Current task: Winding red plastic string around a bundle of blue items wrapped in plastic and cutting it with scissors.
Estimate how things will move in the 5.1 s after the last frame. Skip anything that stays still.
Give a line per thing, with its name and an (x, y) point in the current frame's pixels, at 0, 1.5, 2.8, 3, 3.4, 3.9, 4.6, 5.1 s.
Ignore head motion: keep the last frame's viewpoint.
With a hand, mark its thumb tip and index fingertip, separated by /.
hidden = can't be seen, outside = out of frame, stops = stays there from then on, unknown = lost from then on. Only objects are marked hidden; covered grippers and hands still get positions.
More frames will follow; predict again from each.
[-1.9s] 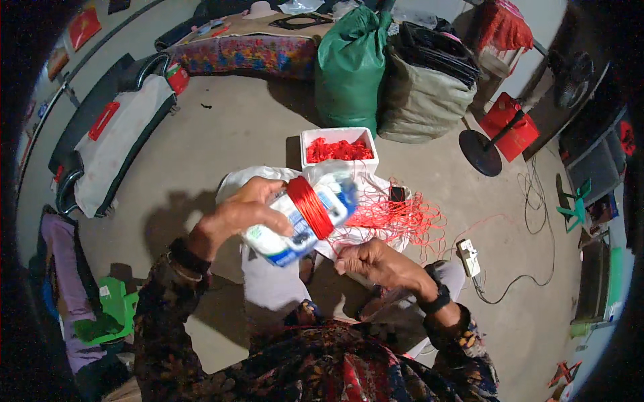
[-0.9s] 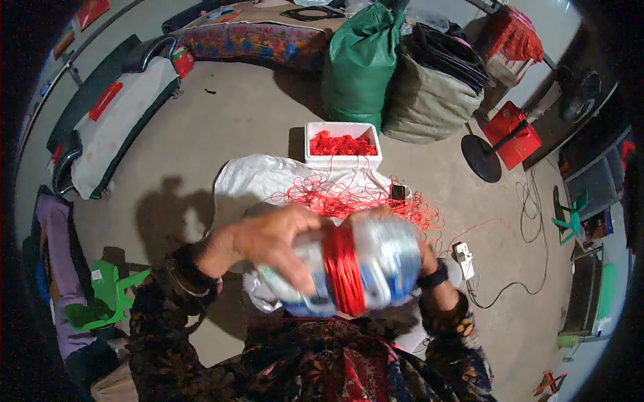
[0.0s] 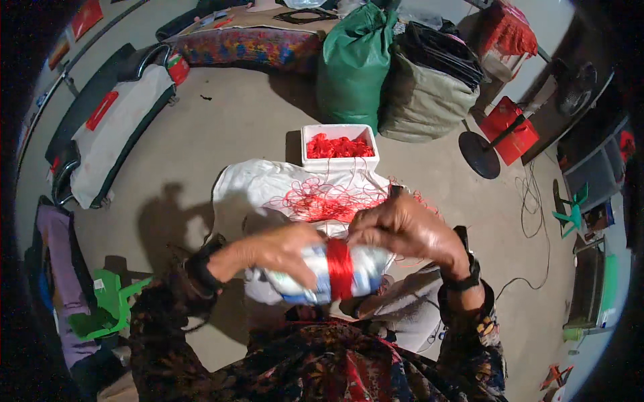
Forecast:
plastic-wrapped blue and white bundle: (327, 269) (294, 222) (293, 222) (298, 237) (332, 309) (337, 302) (344, 292) (324, 242)
red plastic string: (345, 244) (325, 255) (349, 258) (343, 272) (335, 258) (352, 263) (357, 260) (345, 278)
left hand: (308, 289)/(321, 263) (283, 244)/(291, 219) (279, 236)/(295, 207) (292, 257)/(298, 228) (301, 332)/(332, 288) (316, 322)/(335, 287) (319, 318)/(342, 280) (314, 266)/(321, 234)
right hand: (356, 244)/(352, 242) (341, 279)/(336, 273) (368, 275)/(366, 277) (368, 289)/(363, 283) (351, 247)/(347, 245) (360, 249)/(355, 246) (366, 253)/(363, 254) (354, 301)/(353, 298)

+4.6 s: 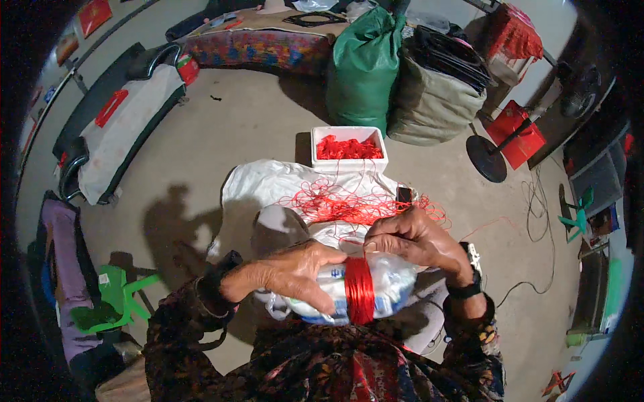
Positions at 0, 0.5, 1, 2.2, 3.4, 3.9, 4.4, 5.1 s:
plastic-wrapped blue and white bundle: (350, 288) (330, 240) (321, 258) (325, 247) (311, 236) (312, 229) (302, 232) (264, 248)
red plastic string: (363, 255) (352, 274) (349, 288) (348, 280) (363, 277) (359, 274) (371, 265) (351, 283)
left hand: (325, 314)/(348, 276) (321, 263)/(327, 232) (299, 280)/(318, 242) (311, 265)/(328, 228) (304, 243)/(311, 221) (305, 253)/(298, 212) (296, 256)/(291, 227) (266, 268)/(262, 249)
right hand: (372, 249)/(369, 249) (361, 297)/(359, 294) (347, 288)/(339, 280) (371, 291)/(363, 287) (394, 299)/(387, 294) (394, 304)/(389, 304) (418, 284)/(411, 287) (393, 302)/(390, 307)

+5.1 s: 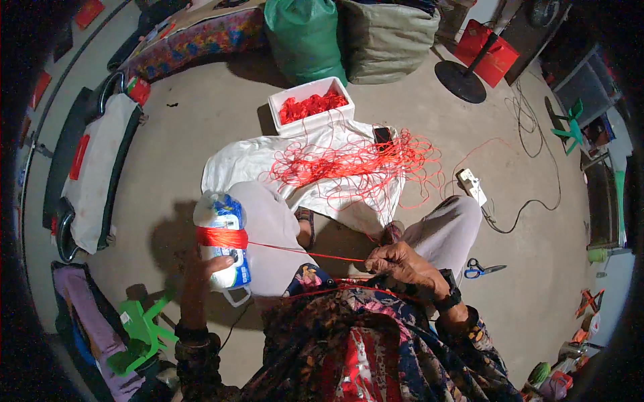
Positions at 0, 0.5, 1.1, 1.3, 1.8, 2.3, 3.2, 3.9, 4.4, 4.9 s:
red plastic string: (322, 255) (325, 246) (291, 298) (291, 303) (310, 311) (305, 297) (304, 300) (315, 323) (318, 301) (303, 303)
left hand: (229, 262)/(224, 243) (223, 259)/(230, 231) unknown
right hand: (374, 266)/(374, 271) (380, 265)/(377, 259) (309, 252)/(295, 244) (314, 274)/(297, 277) (315, 309)/(307, 288) (315, 299)/(306, 296) (321, 299)/(311, 298) (333, 320)/(316, 321) (352, 284)/(342, 290) (320, 288)/(311, 281)

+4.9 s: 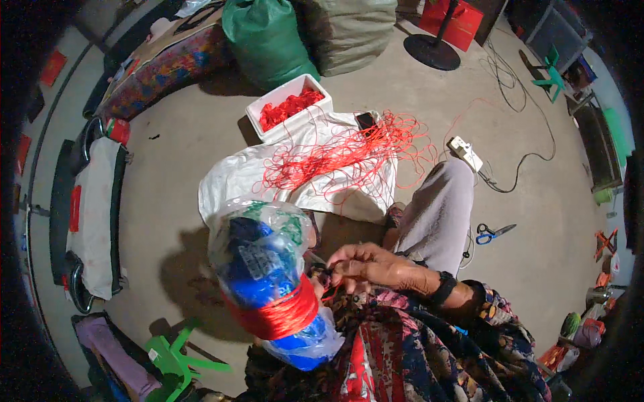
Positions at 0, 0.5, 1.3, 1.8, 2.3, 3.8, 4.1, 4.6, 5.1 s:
plastic-wrapped blue and white bundle: hidden hidden (351, 308) (326, 283) (311, 241) (312, 238) (252, 206) (253, 211) (258, 222)
red plastic string: (328, 291) (362, 264) (345, 226) (371, 246) (358, 250) (321, 253) (319, 234) (321, 223) (330, 227)
right hand: (341, 274)/(332, 268) (345, 246)/(336, 218) (353, 200)/(352, 210) (363, 227)/(363, 231) (362, 257)/(362, 263) (337, 244)/(335, 237) (341, 258)/(339, 255) (345, 240)/(329, 235) (324, 240)/(322, 240)

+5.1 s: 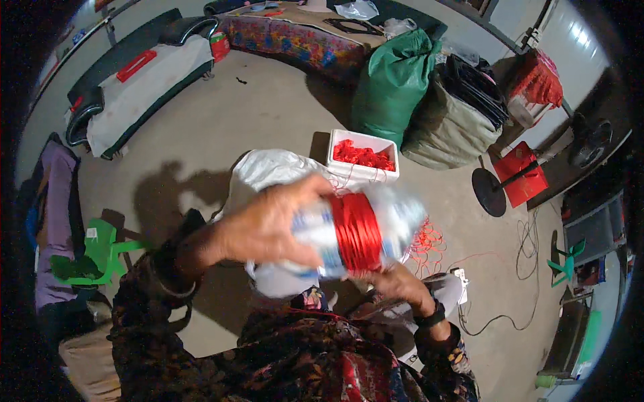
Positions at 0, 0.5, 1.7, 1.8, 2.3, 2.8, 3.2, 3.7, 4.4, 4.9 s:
plastic-wrapped blue and white bundle: (350, 233) (358, 257) (342, 254) (317, 229) (344, 285) (355, 305) (319, 230) (314, 234) (328, 255) (314, 243)
red plastic string: (364, 269) (366, 264) (352, 270) (336, 278) (352, 284) (365, 262) (344, 287) (334, 279) (353, 287) (341, 281)
left hand: (325, 270)/(339, 201) (326, 292)/(350, 218) (317, 288)/(335, 224) (303, 255)/(311, 205) (311, 318)/(339, 255) (324, 335)/(353, 275) (304, 259)/(315, 214) (296, 258)/(312, 211) (303, 271)/(321, 233) (293, 266)/(306, 228)
right hand: (355, 276)/(349, 274) (363, 278)/(362, 273) (355, 292)/(340, 283) (347, 302)/(344, 299) (356, 286)/(348, 267) (372, 257)/(365, 257) (361, 317)/(362, 311) (346, 306)/(342, 302) (375, 298)/(363, 295) (357, 296)/(350, 292)

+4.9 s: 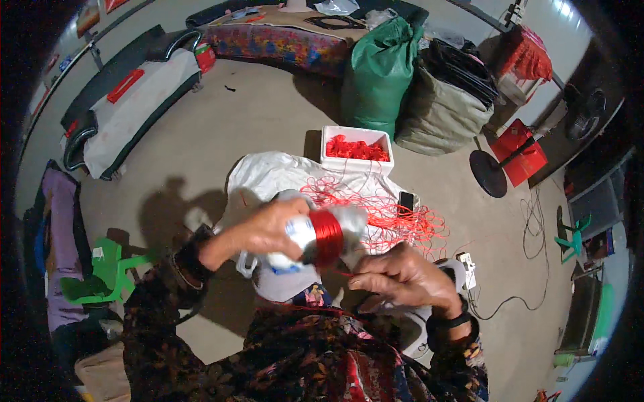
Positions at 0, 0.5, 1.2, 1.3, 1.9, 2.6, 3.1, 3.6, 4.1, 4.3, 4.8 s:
plastic-wrapped blue and white bundle: (317, 237) (320, 214) (316, 224) (335, 233) (353, 304) (360, 272) (338, 242) (301, 237) (302, 237) (312, 241) (350, 235)
red plastic string: (343, 272) (330, 260) (335, 265) (352, 260) (355, 264) (371, 282) (364, 280) (348, 263) (356, 259) (357, 271) (352, 230)
left hand: (297, 261)/(309, 223) (305, 231)/(314, 188) (302, 242)/(314, 199) (322, 246)/(333, 212) (324, 328)/(355, 280) (339, 299)/(353, 240) (324, 263)/(326, 217) (279, 247)/(293, 223) (273, 250)/(291, 221) (289, 252)/(295, 221) (316, 255)/(319, 237)
right hand: (360, 287)/(354, 284) (337, 283)/(338, 281) (336, 288)/(336, 291) (345, 288)/(346, 291) (358, 253)/(356, 259) (372, 283)/(368, 274) (370, 293)/(369, 302) (374, 272)/(369, 283) (386, 272)/(380, 283) (380, 291)/(374, 293) (485, 288)/(478, 286)

